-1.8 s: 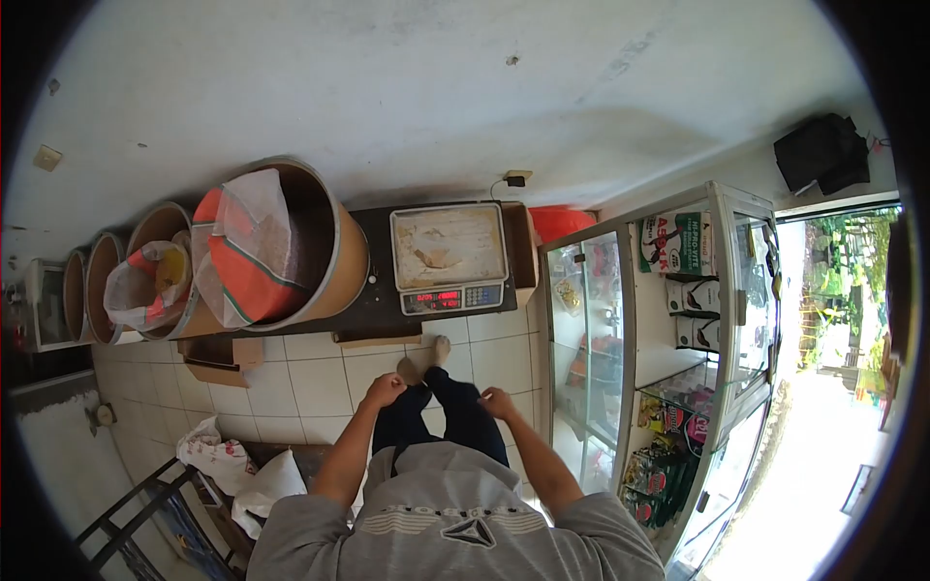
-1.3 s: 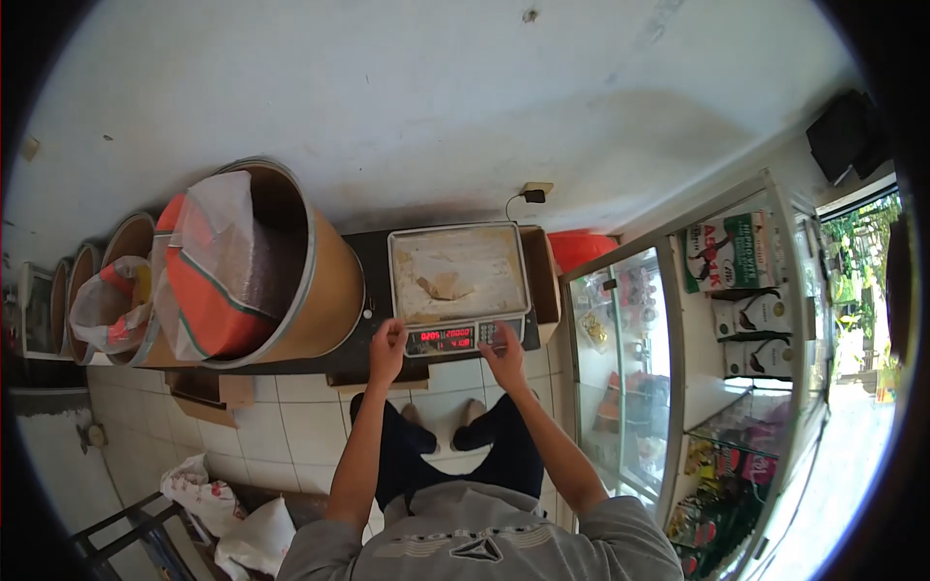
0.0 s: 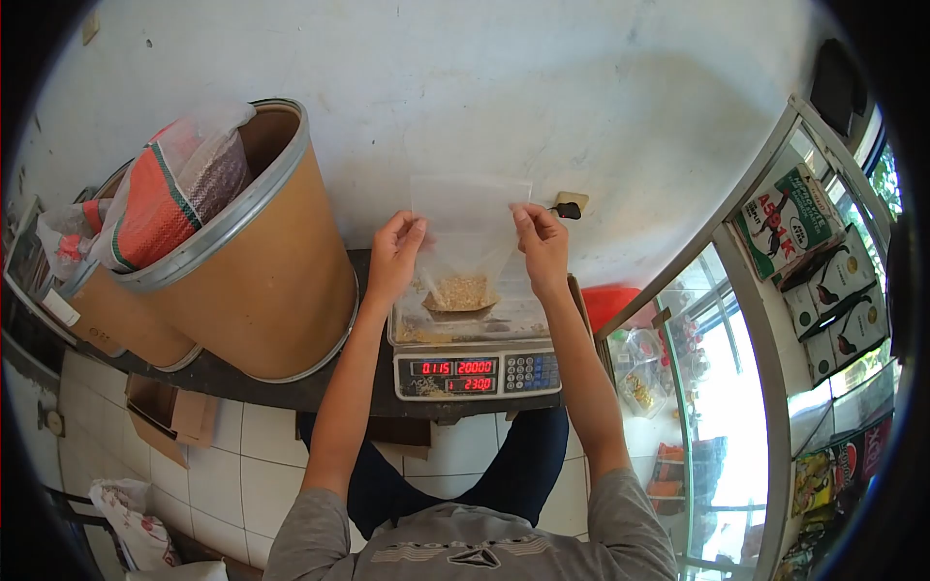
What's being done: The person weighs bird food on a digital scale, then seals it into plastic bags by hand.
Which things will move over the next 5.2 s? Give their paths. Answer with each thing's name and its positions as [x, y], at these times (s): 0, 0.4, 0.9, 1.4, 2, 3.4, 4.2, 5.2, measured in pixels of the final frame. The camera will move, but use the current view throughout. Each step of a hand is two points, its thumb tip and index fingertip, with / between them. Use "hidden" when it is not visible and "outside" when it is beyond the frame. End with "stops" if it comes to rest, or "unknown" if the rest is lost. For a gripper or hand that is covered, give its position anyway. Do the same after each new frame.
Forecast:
clear plastic bag of bird food: [465, 269] [464, 274] [459, 285] [457, 285] [460, 287] [465, 297] [469, 293] [467, 289]
left hand: [424, 225]/[429, 227] [428, 258]/[431, 261] [425, 265]/[428, 270] [421, 265]/[424, 267] [426, 267]/[430, 272] [399, 261]/[414, 271] [438, 277]/[441, 280] [430, 263]/[444, 280]
right hand: [517, 214]/[511, 210] [499, 252]/[496, 253] [501, 247]/[498, 254] [508, 244]/[502, 251] [489, 266]/[490, 270] [505, 265]/[493, 273] [511, 257]/[498, 266] [510, 259]/[501, 286]

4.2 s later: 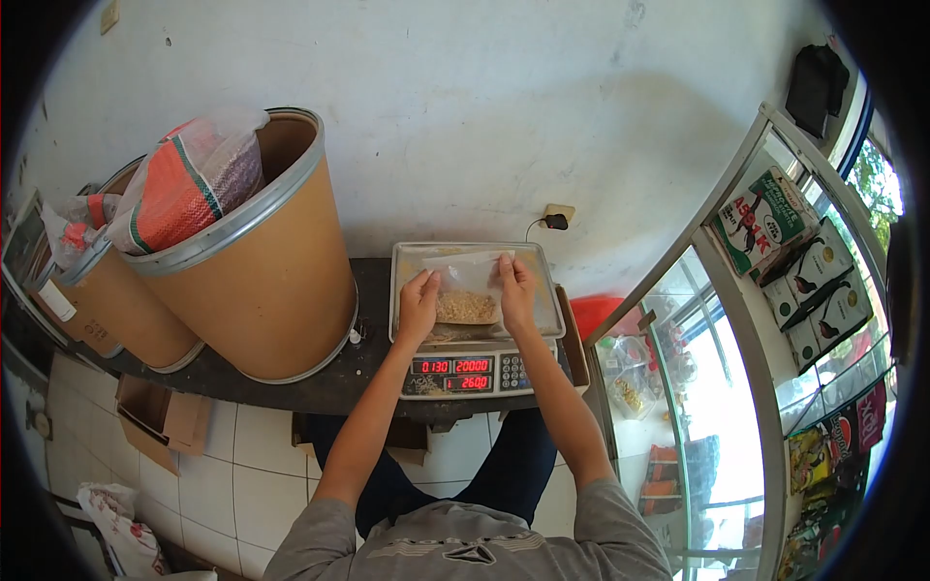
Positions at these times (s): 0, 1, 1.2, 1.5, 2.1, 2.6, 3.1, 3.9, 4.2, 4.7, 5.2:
left hand: [439, 277]/[441, 281] [432, 263]/[444, 280] [435, 262]/[446, 279] [432, 266]/[435, 287] [430, 262]/[434, 282] [430, 259]/[434, 282] [436, 251]/[443, 268] [431, 261]/[434, 274] [430, 253]/[432, 262] [406, 252]/[409, 268] [410, 254]/[413, 264]
right hand: [506, 258]/[494, 267] [505, 260]/[496, 286] [504, 260]/[493, 286] [497, 263]/[485, 285] [510, 266]/[494, 279] [512, 265]/[497, 279] [514, 261]/[501, 272] [512, 264]/[502, 277] [506, 265]/[492, 280] [494, 281]/[486, 283] [485, 284]/[485, 291]

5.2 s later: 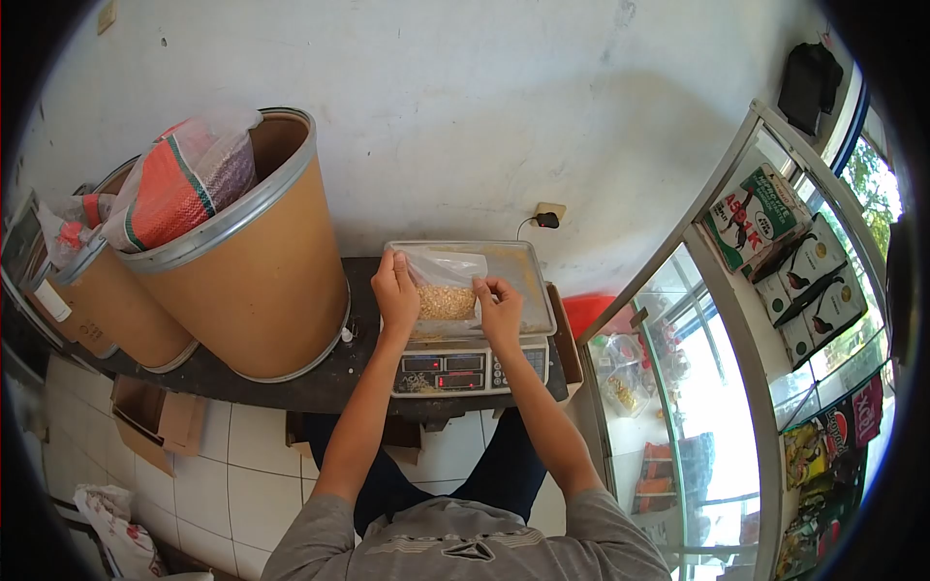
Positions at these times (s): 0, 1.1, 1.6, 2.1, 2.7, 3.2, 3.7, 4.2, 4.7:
left hand: [400, 251]/[404, 262] [406, 254]/[411, 266] [403, 252]/[408, 268] [394, 251]/[399, 265] [407, 248]/[412, 265] [413, 256]/[424, 266] [423, 263]/[426, 273] [428, 242]/[432, 246] [426, 277]/[423, 294]
right hand: [475, 281]/[475, 288] [485, 286]/[478, 291] [467, 298]/[469, 288] [467, 298]/[461, 295] [485, 270]/[469, 267] [486, 262]/[467, 272] [485, 272]/[476, 280] [493, 255]/[477, 262] [493, 287]/[488, 299]

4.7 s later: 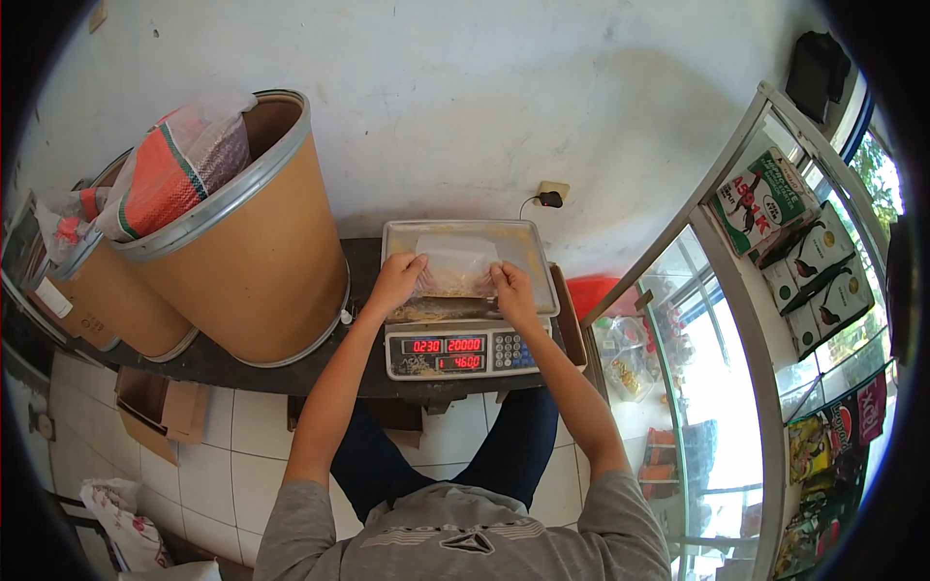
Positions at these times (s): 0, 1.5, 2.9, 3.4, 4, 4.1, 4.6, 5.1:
clear plastic bag of bird food: [458, 273] [457, 248] [458, 281] [459, 297] stops
left hand: [425, 257]/[423, 274] [423, 216]/[427, 235] [424, 293]/[423, 294] [421, 339]/[424, 343] [423, 339]/[415, 340] [425, 340]/[423, 333] [431, 349]/[429, 313] [432, 350]/[426, 312]
right hand: [494, 267]/[489, 279] [498, 230]/[493, 238] [510, 285]/[498, 290] [506, 331]/[505, 338] [502, 337]/[507, 338] [501, 339]/[498, 328] [503, 339]/[497, 309] [505, 338]/[496, 307]

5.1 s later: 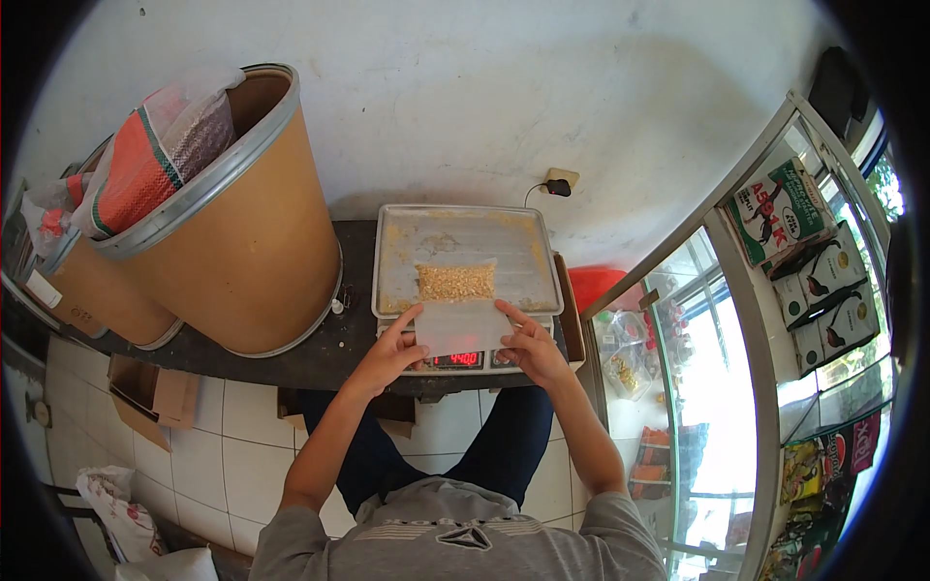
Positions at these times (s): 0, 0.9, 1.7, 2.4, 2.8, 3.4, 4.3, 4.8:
left hand: [427, 349]/[421, 307] [426, 350]/[422, 312] [420, 336]/[421, 329] [421, 324]/[415, 321] [426, 331]/[425, 318] [420, 334]/[427, 321] [414, 328]/[421, 326] [415, 310]/[415, 308]
right hand: [506, 340]/[497, 305] [515, 333]/[500, 306] [507, 330]/[501, 322] [505, 313]/[508, 309] [501, 311]/[503, 307] [495, 331]/[492, 312] [496, 328]/[495, 323] [499, 313]/[498, 308]

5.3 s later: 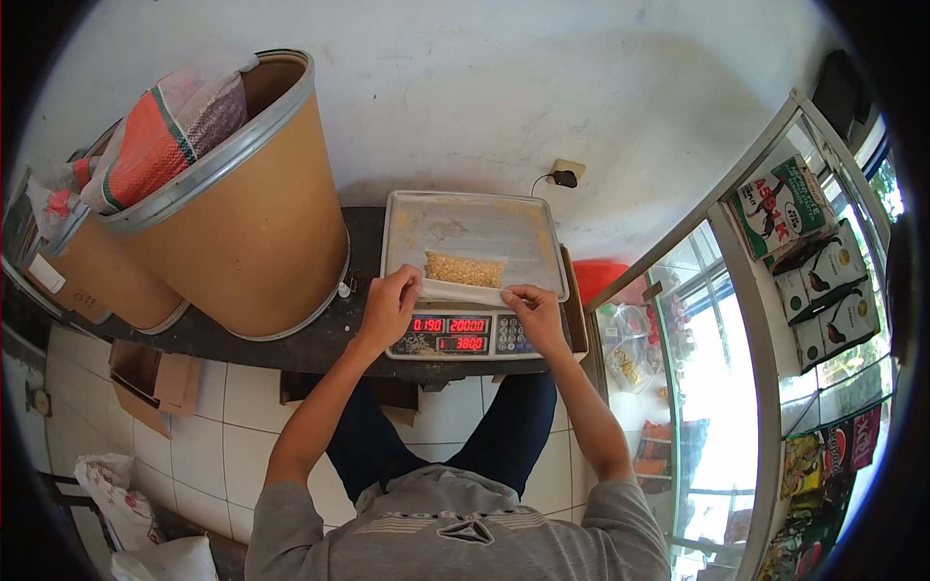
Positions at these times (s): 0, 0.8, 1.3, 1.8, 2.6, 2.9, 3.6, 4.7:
left hand: [417, 286]/[418, 279] [426, 303]/[433, 292] [428, 301]/[436, 295] [433, 233]/[434, 230] [432, 240]/[434, 230] [430, 243]/[433, 232] [430, 242]/[431, 231] [428, 243]/[433, 239]
right hand: [507, 295]/[507, 292] [502, 312]/[498, 297] [499, 308]/[490, 297] [504, 240]/[506, 237] [507, 253]/[505, 242] [507, 247]/[505, 239] [509, 248]/[507, 240] [507, 250]/[500, 242]

